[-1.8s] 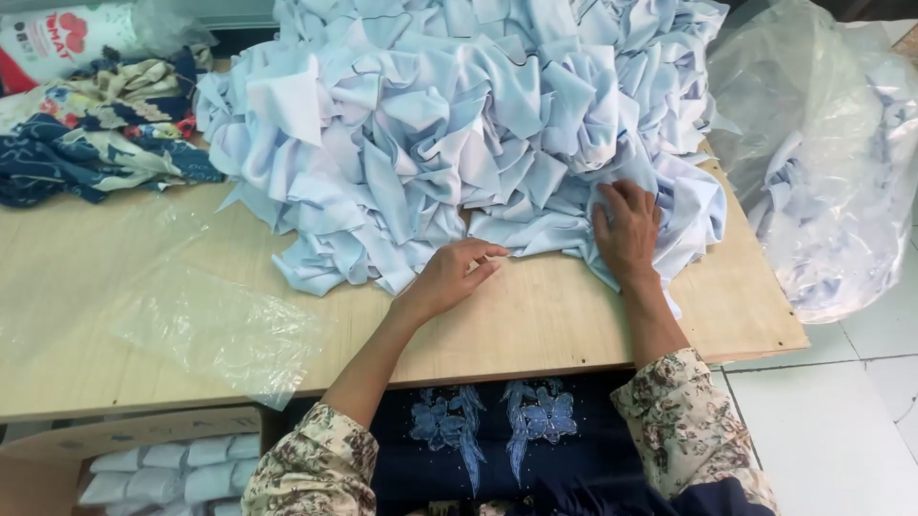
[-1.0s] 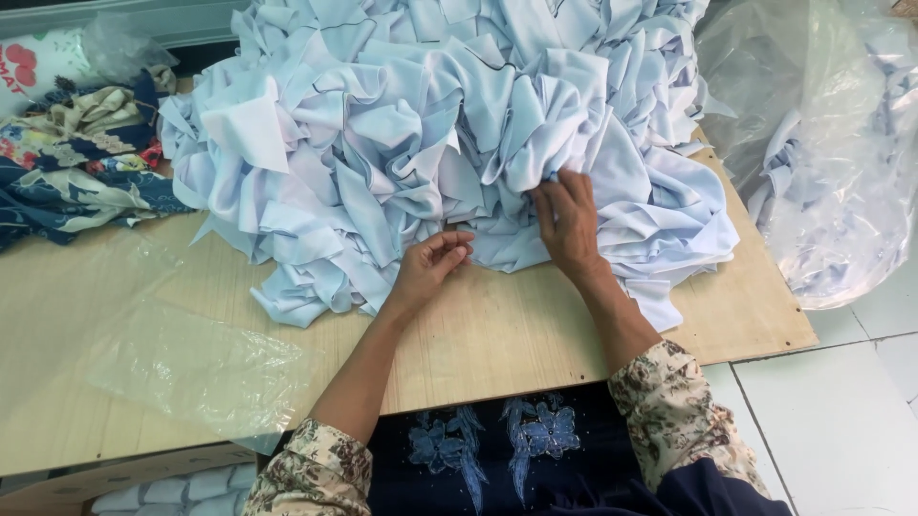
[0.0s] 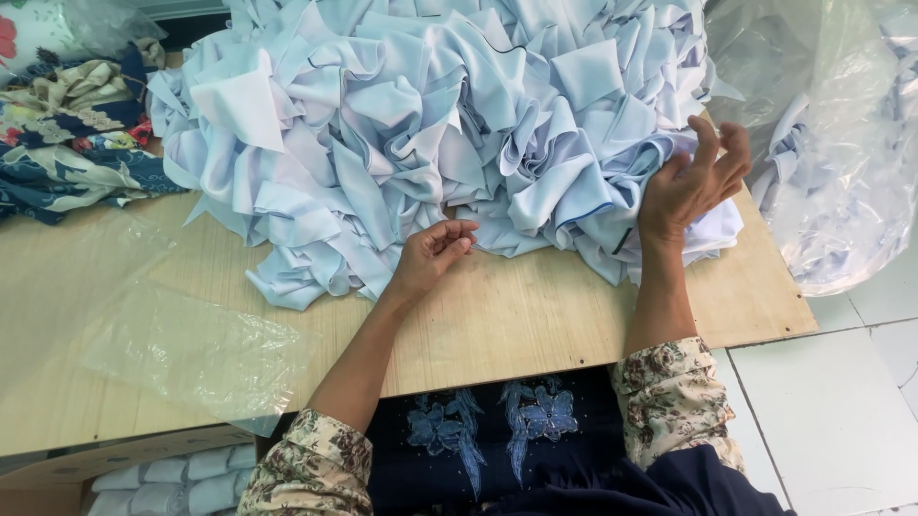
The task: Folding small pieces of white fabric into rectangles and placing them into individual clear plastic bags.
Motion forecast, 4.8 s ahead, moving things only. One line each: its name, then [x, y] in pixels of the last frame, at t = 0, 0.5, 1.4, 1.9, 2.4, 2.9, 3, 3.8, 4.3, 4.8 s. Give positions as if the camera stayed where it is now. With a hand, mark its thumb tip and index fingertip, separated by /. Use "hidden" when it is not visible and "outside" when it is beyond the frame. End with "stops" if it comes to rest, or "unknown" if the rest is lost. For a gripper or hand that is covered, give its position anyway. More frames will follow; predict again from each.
white fabric piece with blue edge: hidden hidden [480, 264] [500, 255] [489, 334] [464, 352] [466, 351] [473, 347] [475, 348] [468, 338]
pale blue-white fabric piece with blue trim: [595, 189] [560, 222] stops
left hand: [469, 241]/[476, 227] [467, 245]/[474, 227] [479, 275]/[486, 246] [460, 280]/[460, 263] [435, 335]/[438, 326] [410, 327]/[410, 329] [406, 311]/[405, 312] [412, 313]/[408, 310] [463, 359]/[463, 348] [419, 379]/[409, 350]
right hand: [681, 169]/[690, 125] [574, 173]/[569, 161] [471, 279]/[465, 266] [553, 236]/[557, 214] [543, 366]/[543, 333] [552, 327]/[546, 324] [550, 324]/[545, 324] [527, 298]/[527, 290] [514, 303]/[520, 303] [545, 352]/[546, 325]

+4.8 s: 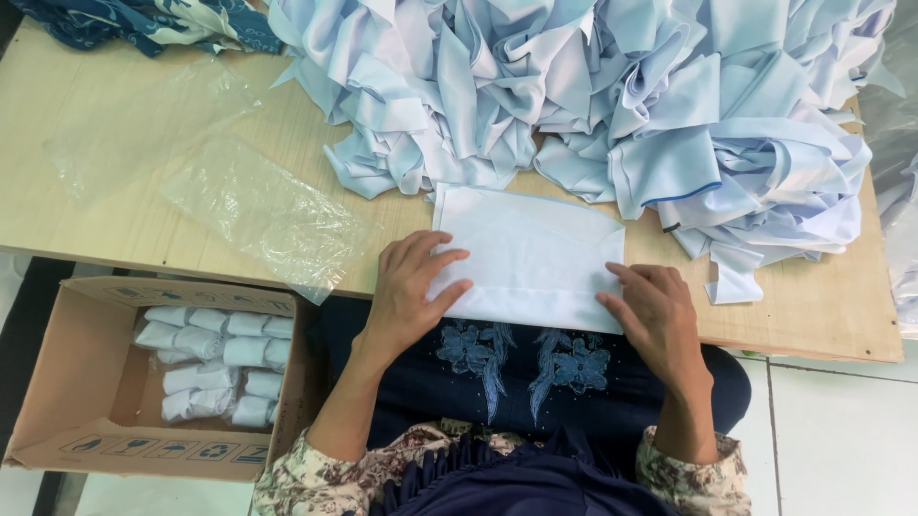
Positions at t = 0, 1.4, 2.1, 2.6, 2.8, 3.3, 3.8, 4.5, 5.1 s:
left hand: [470, 284]/[466, 255] [424, 241]/[422, 229] [453, 191]/[445, 188] [442, 203]/[443, 202] [436, 240]/[439, 237] [423, 268]/[436, 260] [452, 307]/[456, 298] [461, 237]/[459, 233] [460, 232]/[443, 212]
right hand: [600, 294]/[608, 269] [656, 283]/[649, 263] [632, 226]/[638, 206] [643, 243]/[637, 236] [634, 269]/[624, 261] [640, 301]/[623, 283] [616, 330]/[607, 311] [637, 262]/[639, 266] [585, 260]/[578, 251]

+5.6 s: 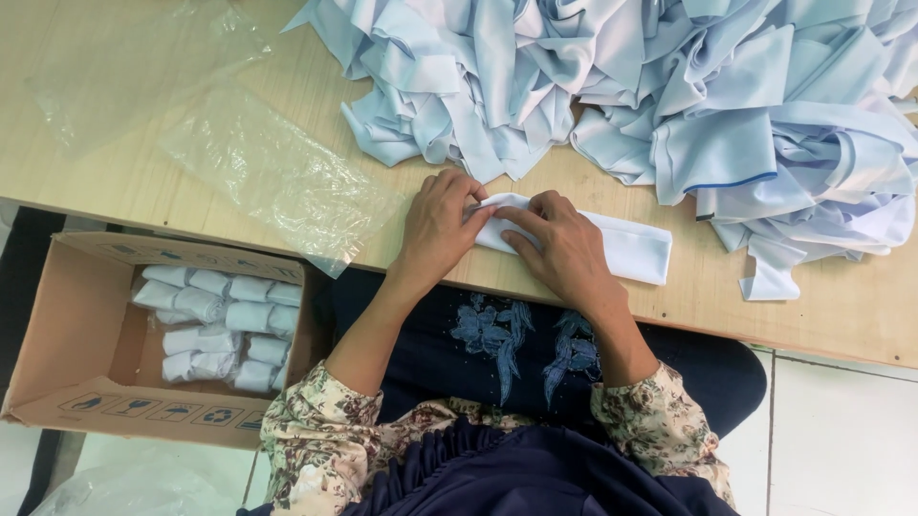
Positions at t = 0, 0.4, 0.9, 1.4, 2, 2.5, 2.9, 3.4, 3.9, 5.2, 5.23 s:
white fabric piece with blue edge: [571, 236] [571, 236] [579, 237] [587, 239] [585, 237] [583, 237] [579, 265] [565, 262] [562, 262] [558, 244] [558, 244]
left hand: [494, 211]/[481, 201] [486, 229]/[468, 205] [497, 231]/[508, 210] [510, 236]/[522, 199] [528, 245]/[524, 217] [530, 241]/[517, 199] [533, 226]/[550, 207] [556, 206]/[581, 193] [555, 218]/[557, 193] [564, 207]/[555, 204] [564, 208]/[556, 203]
right hand: [508, 233]/[503, 216] [510, 234]/[502, 218] [516, 232]/[508, 214] [519, 215]/[526, 201] [534, 202]/[539, 189] [549, 204]/[542, 192] [620, 266]/[609, 251] [594, 193]/[593, 178] [581, 216]/[587, 200] [589, 189]/[589, 180] [589, 189]/[588, 181]

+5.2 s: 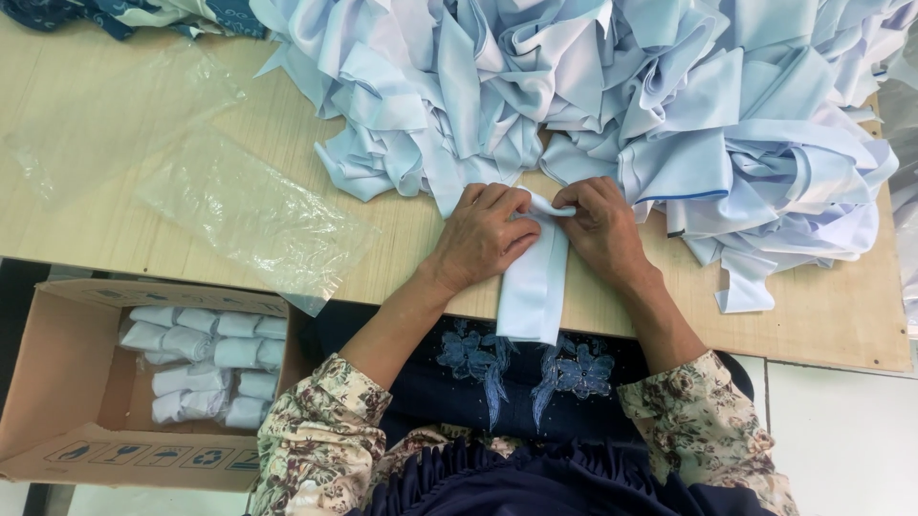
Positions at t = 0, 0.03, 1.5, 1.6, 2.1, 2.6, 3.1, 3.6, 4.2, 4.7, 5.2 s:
white fabric piece with blue edge: [534, 269] [534, 270] [533, 276] [533, 268] [535, 257] [536, 266] [537, 272] [531, 264] [533, 253] stops
left hand: [537, 234]/[528, 231] [537, 235]/[529, 230] [527, 230]/[529, 214] [524, 227]/[520, 215] [530, 242]/[532, 235] [534, 245]/[536, 238] [541, 253]/[549, 248] [527, 224]/[526, 203] [497, 253]/[501, 240] [530, 280]/[545, 255] [527, 282]/[543, 257]
right hand: [561, 214]/[560, 205] [561, 214]/[559, 206] [543, 228]/[558, 215] [547, 220]/[561, 211] [552, 212]/[561, 202] [557, 229]/[553, 220] [552, 227]/[552, 222] [537, 236]/[551, 214] [538, 227]/[552, 213] [540, 226]/[545, 206] [541, 241]/[536, 223]

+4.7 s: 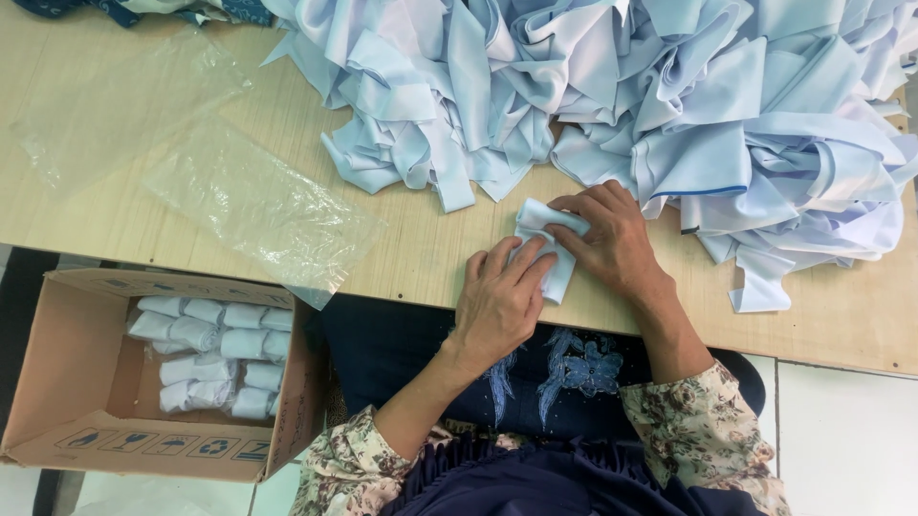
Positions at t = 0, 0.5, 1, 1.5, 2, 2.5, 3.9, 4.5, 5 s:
white fabric piece with blue edge: [548, 247] [546, 246] [541, 254] [545, 259] [546, 258] [545, 250] [543, 266] [546, 275] [499, 279]
left hand: [538, 280]/[554, 254] [535, 282]/[552, 257] [540, 284]/[546, 270] [531, 251]/[510, 239] [528, 243]/[512, 247] [519, 254]/[520, 217] [528, 273]/[517, 260] [537, 295]/[531, 261] [460, 300]/[451, 264]
right hand: [549, 225]/[555, 204] [550, 239]/[545, 222] [544, 244]/[546, 245] [542, 250]/[540, 242] [539, 247]/[550, 225] [540, 246]/[546, 223] [550, 289]/[540, 274] [550, 291]/[545, 284] [516, 294]/[508, 296]

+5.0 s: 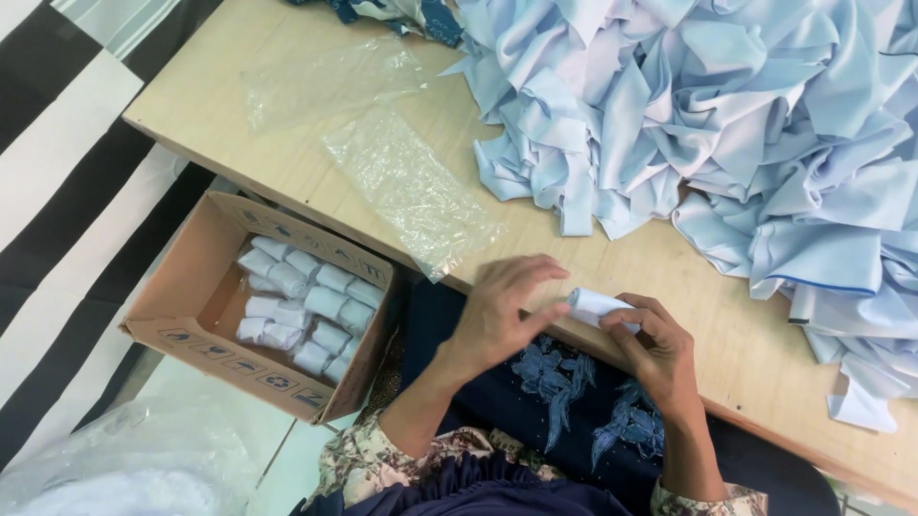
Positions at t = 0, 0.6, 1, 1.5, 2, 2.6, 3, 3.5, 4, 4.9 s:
white fabric piece with blue edge: [600, 310] [586, 306] [586, 306] [588, 307] [588, 308] [619, 297] [615, 296] [608, 287] [599, 277] [550, 271]
clear plastic bag: [410, 191] [440, 191] [401, 202] [397, 215] [407, 246] [455, 285] [451, 279] [461, 281] [517, 285] [532, 278]
left hand: [571, 312]/[570, 279] [458, 261]/[461, 256] [369, 257]/[390, 251] [426, 250]/[445, 224] [463, 256]/[454, 225] [502, 317]/[502, 314] [522, 285]/[518, 274] [527, 279]/[527, 275] [601, 297]/[606, 290] [555, 284]/[553, 234]
right hand: [612, 328]/[605, 327] [598, 324]/[592, 321] [598, 324]/[591, 321] [600, 324]/[597, 323] [601, 325]/[599, 323] [623, 311]/[633, 310] [618, 309]/[629, 307] [613, 299]/[620, 292] [590, 286]/[587, 264] [560, 286]/[559, 265]

